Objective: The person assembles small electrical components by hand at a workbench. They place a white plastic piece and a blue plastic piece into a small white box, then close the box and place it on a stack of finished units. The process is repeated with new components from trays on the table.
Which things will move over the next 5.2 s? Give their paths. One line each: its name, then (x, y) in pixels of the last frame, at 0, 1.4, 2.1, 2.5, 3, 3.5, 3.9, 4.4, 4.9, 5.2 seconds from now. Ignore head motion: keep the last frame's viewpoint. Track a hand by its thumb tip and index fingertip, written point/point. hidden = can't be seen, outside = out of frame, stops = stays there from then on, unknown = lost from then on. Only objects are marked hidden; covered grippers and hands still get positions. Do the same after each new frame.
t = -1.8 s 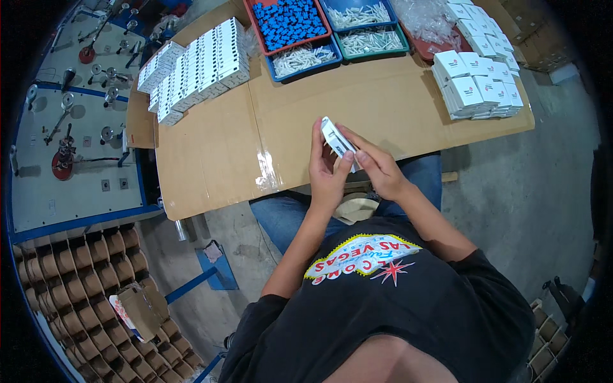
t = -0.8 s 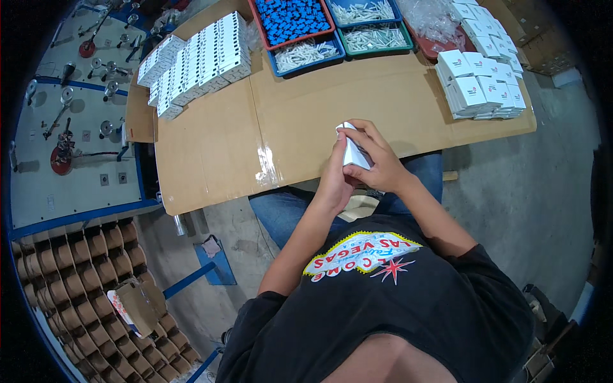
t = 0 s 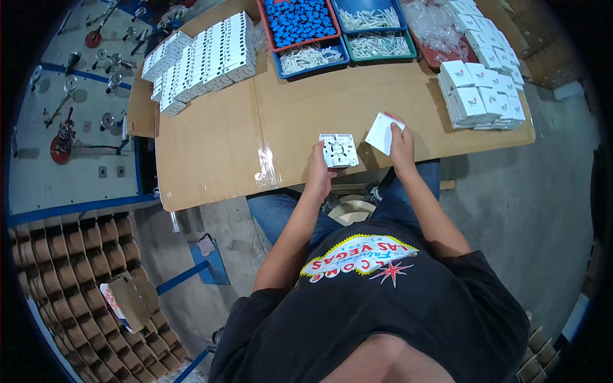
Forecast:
white plastic junction box base: (338, 150) (332, 129) stops
white square box lid: (384, 133) (373, 126) stops
small clear plastic bag: hidden hidden hidden hidden (446, 10) (423, 87) (387, 117) (361, 120) (351, 125) (355, 122)
left hand: (321, 142)/(334, 138) (349, 148)/(313, 125) (349, 150)/(314, 128) (349, 151)/(316, 129) (350, 150)/(316, 128) (352, 135)/(341, 124) (349, 120)/(352, 121) (345, 120)/(349, 123) (333, 121)/(332, 122) (363, 130)/(358, 130)
right hand: (392, 124)/(385, 115) (377, 146)/(389, 126) (428, 37)/(430, 37) (431, 30)/(430, 25) (449, 14)/(449, 14) (430, 86)/(429, 79) (395, 119)/(393, 117) (379, 121)/(374, 121) (373, 124)/(368, 125) (368, 128)/(365, 124)

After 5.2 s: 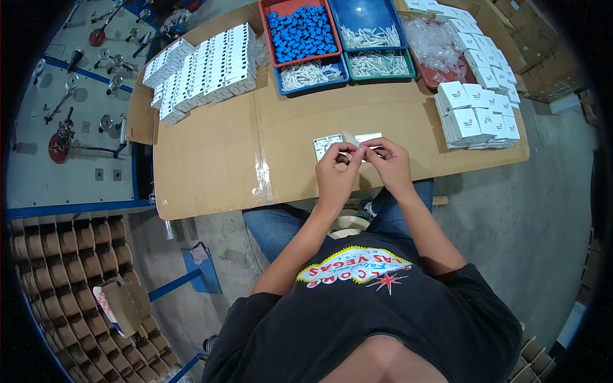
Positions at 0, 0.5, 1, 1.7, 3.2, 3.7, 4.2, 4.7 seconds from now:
small clear plastic bag: (351, 143) (351, 141) (354, 147) (349, 153) (352, 158) (314, 156) (303, 157) (308, 157)
left hand: (359, 151)/(354, 151) (354, 151)/(350, 149) (348, 149)/(354, 153) (338, 148)/(332, 148) (357, 169)/(350, 147) (321, 155)/(315, 147) (310, 156)/(300, 147) (316, 157)/(303, 147)
right hand: (364, 149)/(362, 145) (362, 152)/(360, 145) (366, 150)/(364, 144) (357, 155)/(359, 150) (359, 158)/(355, 162) (370, 135)/(365, 137) (345, 84)/(343, 82) (337, 76)/(333, 73)

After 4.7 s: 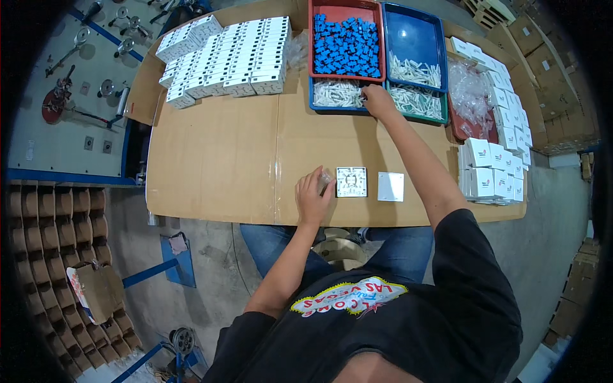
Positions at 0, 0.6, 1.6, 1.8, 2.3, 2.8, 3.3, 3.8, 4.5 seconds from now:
right hand: (367, 99)/(364, 95) (368, 99)/(368, 95) (333, 172)/(334, 172) (336, 171)/(335, 171) (413, 98)/(414, 98) (426, 80)/(427, 77) (430, 98)/(431, 94) (350, 166)/(350, 160) (334, 177)/(334, 175)

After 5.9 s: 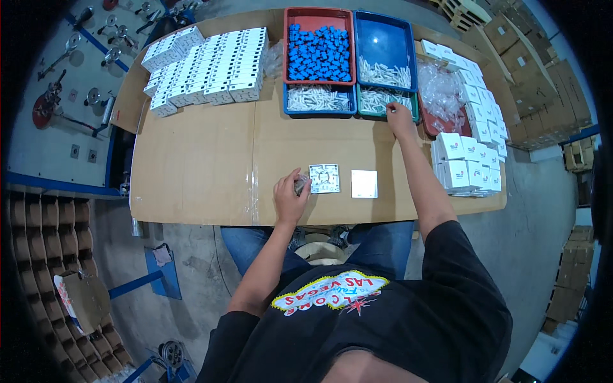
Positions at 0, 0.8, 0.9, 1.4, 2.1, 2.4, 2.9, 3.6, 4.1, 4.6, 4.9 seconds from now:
right hand: (388, 107)/(388, 105) (384, 106)/(386, 106) (384, 106)/(387, 106) (391, 105)/(392, 99) (355, 130)/(359, 131) (311, 169)/(316, 169) (313, 167)/(315, 170) (351, 100)/(348, 96) (350, 101)/(350, 96) (319, 171)/(319, 167) (311, 175)/(313, 172)

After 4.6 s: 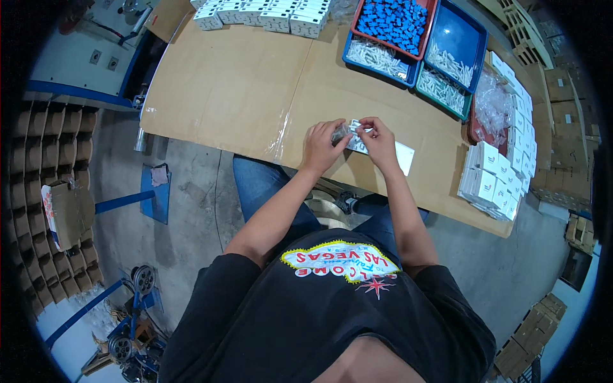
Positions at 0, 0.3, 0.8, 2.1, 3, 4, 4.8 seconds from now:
small clear plastic bag: (340, 133) (341, 132) (352, 117) (316, 158) (318, 152) (378, 162) (373, 163)
left hand: (350, 137)/(343, 122) (347, 136)/(342, 121) (344, 111)/(360, 106) (315, 145)/(320, 147) (320, 138)/(327, 145) (375, 149)/(386, 153) (372, 145)/(383, 152)
right hand: (359, 129)/(360, 125) (351, 130)/(353, 128) (385, 138)/(383, 137) (451, 84)/(451, 85) (454, 68)/(453, 65) (409, 150)/(412, 144) (383, 157)/(384, 153)

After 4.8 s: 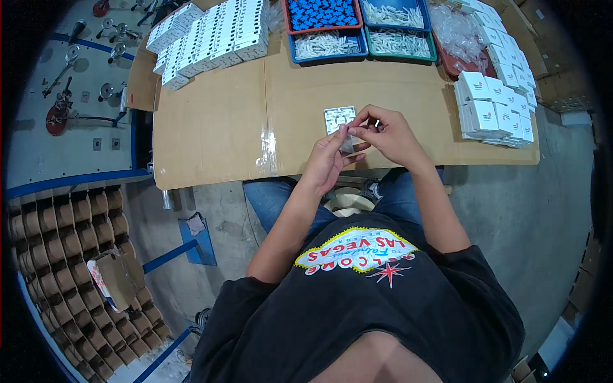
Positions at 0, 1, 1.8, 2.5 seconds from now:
left hand: (339, 126)/(358, 127) (354, 140)/(354, 137) (345, 132)/(348, 131) (347, 130)/(346, 128)
right hand: (353, 132)/(354, 127) (365, 136)/(366, 134) (359, 136)/(357, 128) (359, 129)/(359, 124)

